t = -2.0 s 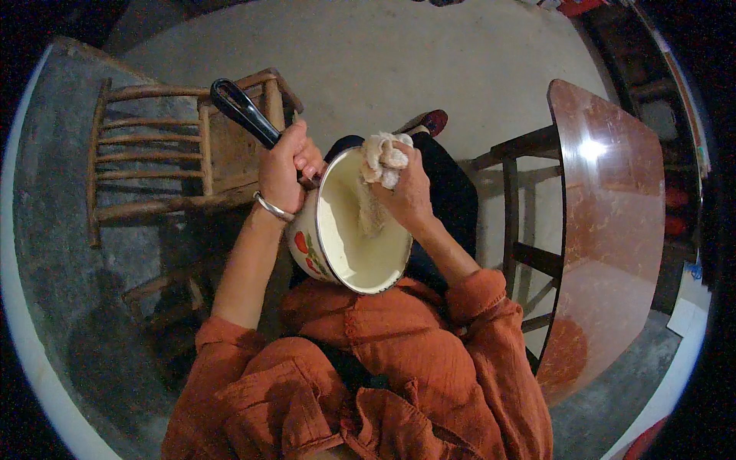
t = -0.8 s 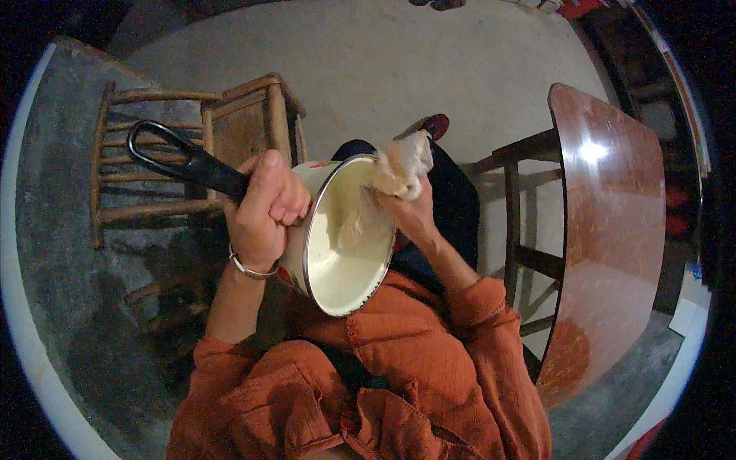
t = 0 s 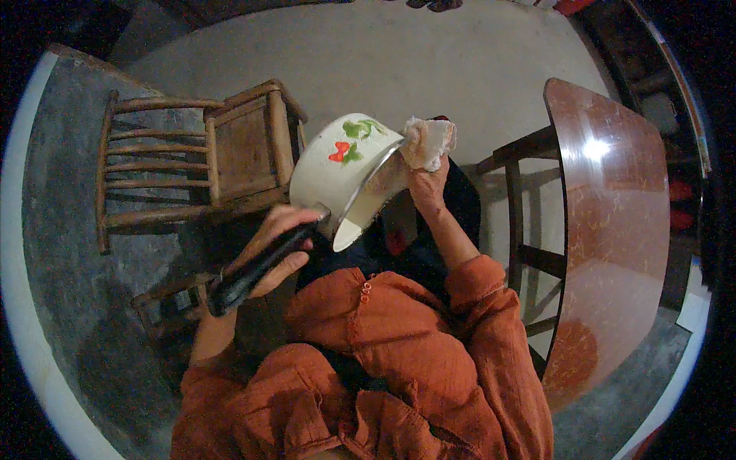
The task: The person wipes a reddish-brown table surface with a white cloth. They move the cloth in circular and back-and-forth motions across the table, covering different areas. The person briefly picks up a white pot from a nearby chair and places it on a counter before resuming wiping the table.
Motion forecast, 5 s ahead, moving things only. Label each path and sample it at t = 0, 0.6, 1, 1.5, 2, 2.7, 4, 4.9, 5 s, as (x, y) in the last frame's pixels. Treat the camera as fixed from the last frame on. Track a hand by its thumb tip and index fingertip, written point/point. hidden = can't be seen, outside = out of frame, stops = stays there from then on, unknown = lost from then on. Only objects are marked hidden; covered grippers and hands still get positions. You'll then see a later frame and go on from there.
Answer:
white enamel pot with black handle: (345, 178) (361, 164) (332, 139) (282, 118) (265, 139) (264, 151) (460, 162) hidden hidden
white and peach striped cloth: (422, 146) (424, 144) (423, 187) (430, 182) (422, 182) (464, 178) (544, 274) (544, 333) (541, 345)
left hand: (310, 261)/(311, 213) (311, 255)/(311, 232) (323, 212)/(317, 213) (299, 164)/(298, 170) (281, 176)/(283, 182) (281, 182)/(278, 189) (536, 266)/(551, 258) (564, 303)/(559, 302) (561, 300)/(557, 299)
right hand: (401, 149)/(415, 133) (406, 152)/(415, 131) (433, 181)/(431, 169) (439, 171)/(436, 161) (435, 169)/(428, 164) (496, 183)/(479, 164) (554, 292)/(558, 276) (544, 358)/(542, 349) (549, 370)/(545, 360)

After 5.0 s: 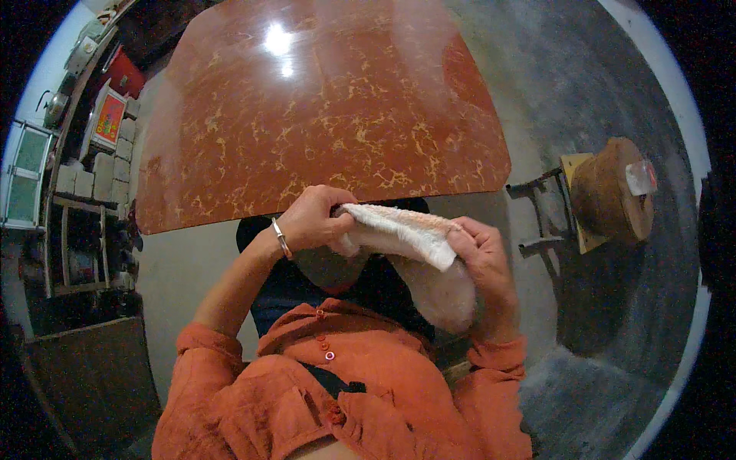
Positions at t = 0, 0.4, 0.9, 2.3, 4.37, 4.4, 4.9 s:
white and peach striped cloth: (408, 247) (474, 145) (326, 134) (367, 130) (358, 64) (344, 69) (392, 126)
left hand: (346, 217)/(353, 210) (380, 95)/(390, 75) (224, 150)/(220, 133) (177, 166)/(160, 158) (173, 165)/(164, 155) (173, 165)/(164, 155) (167, 169)/(159, 160)
right hand: (452, 230)/(438, 232) (593, 104)/(555, 96) (349, 143)/(367, 105) (374, 124)/(366, 110) (347, 67)/(345, 56) (336, 69)/(332, 61) (408, 128)/(397, 114)

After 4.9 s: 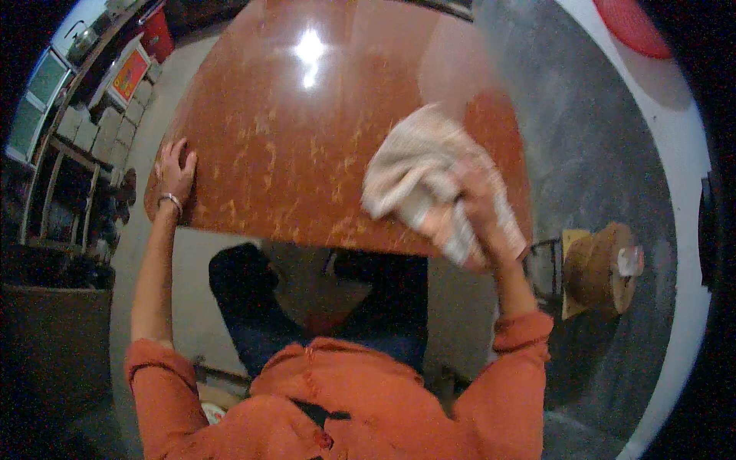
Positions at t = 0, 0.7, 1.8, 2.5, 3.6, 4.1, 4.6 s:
white and peach striped cloth: (439, 184) (476, 165) (473, 168) (463, 137) (386, 197) (469, 133) (456, 169)
left hand: (189, 154)/(182, 140) (344, 324)/(347, 320) (329, 292)/(331, 286) (212, 119)/(218, 118) (193, 114)/(179, 113) stops
right hand: (454, 190)/(448, 174) (490, 171)/(480, 146) (484, 183)/(477, 156) (458, 140)/(453, 121) (400, 209)/(393, 192) (465, 126)/(459, 114) (462, 166)/(462, 152)

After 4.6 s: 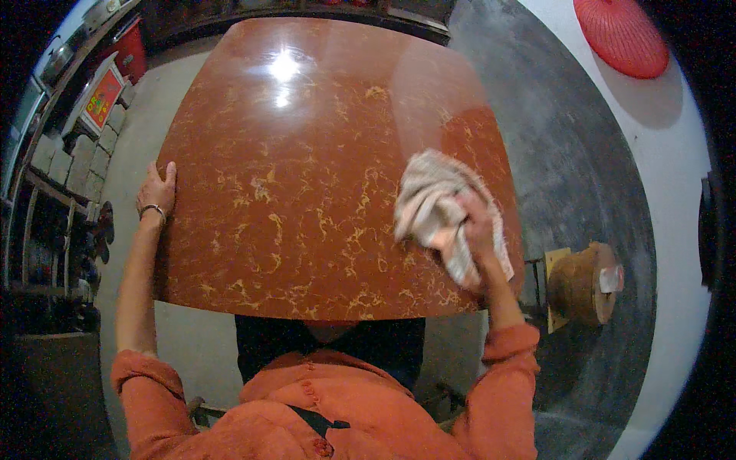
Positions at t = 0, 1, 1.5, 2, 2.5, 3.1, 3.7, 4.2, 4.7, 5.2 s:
white and peach striped cloth: (449, 216) (377, 137) (286, 225) (299, 137) (355, 160) (257, 165) (302, 156) (241, 234) (229, 253) (222, 160)
left hand: (171, 164)/(153, 161) (177, 163)/(159, 164) (178, 165)/(160, 165) (177, 165)/(160, 168) (179, 165)/(161, 166) (166, 159)/(154, 152) (318, 147)/(314, 124) (231, 239)/(238, 218) (223, 259)/(226, 239) (231, 143)/(229, 132)
right hand: (455, 213)/(454, 198) (394, 138)/(385, 118) (310, 219)/(286, 213) (290, 142)/(276, 128) (365, 150)/(350, 137) (277, 179)/(265, 153) (448, 168)/(454, 156) (449, 172)/(455, 158) (446, 173)/(453, 158) (438, 169)/(445, 155)

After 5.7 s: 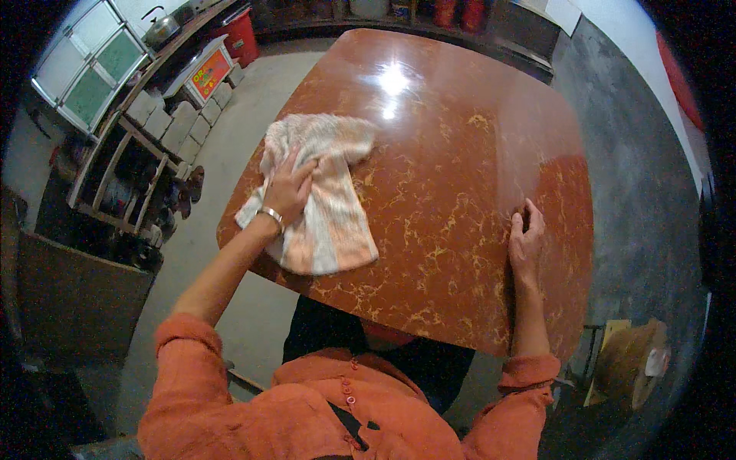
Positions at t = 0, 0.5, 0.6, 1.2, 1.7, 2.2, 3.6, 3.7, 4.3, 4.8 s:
white and peach striped cloth: (313, 190) (428, 212) (408, 236) (446, 198) (355, 201) (404, 258) (401, 235) (386, 264) (357, 170) (353, 262)
left hand: (311, 179)/(314, 162) (441, 208)/(449, 195) (417, 237)/(431, 219) (461, 197)/(468, 181) (379, 156)/(383, 136) (410, 267)/(426, 249) (413, 226)/(414, 215) (396, 259)/(401, 246) (372, 153)/(373, 142) (345, 272)/(346, 267)

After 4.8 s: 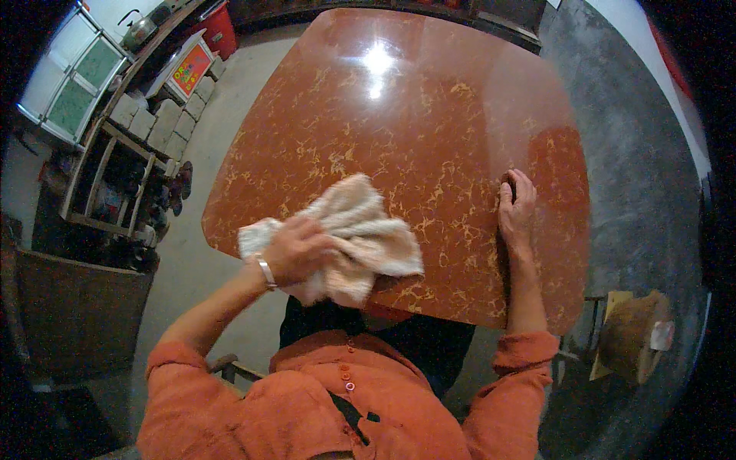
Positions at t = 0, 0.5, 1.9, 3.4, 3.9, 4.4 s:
white and peach striped cloth: (336, 242) (297, 135) (428, 91) (357, 208) (524, 185) (471, 256)
left hand: (328, 253)/(329, 247) (303, 114)/(297, 106) (423, 62)/(414, 46) (299, 148)/(286, 126) (300, 146)/(288, 125) unknown
right hand: (506, 184)/(512, 171) (503, 180)/(509, 167) (507, 181)/(514, 170) (358, 235)/(341, 204) (512, 189)/(522, 170) (468, 284)/(468, 254)

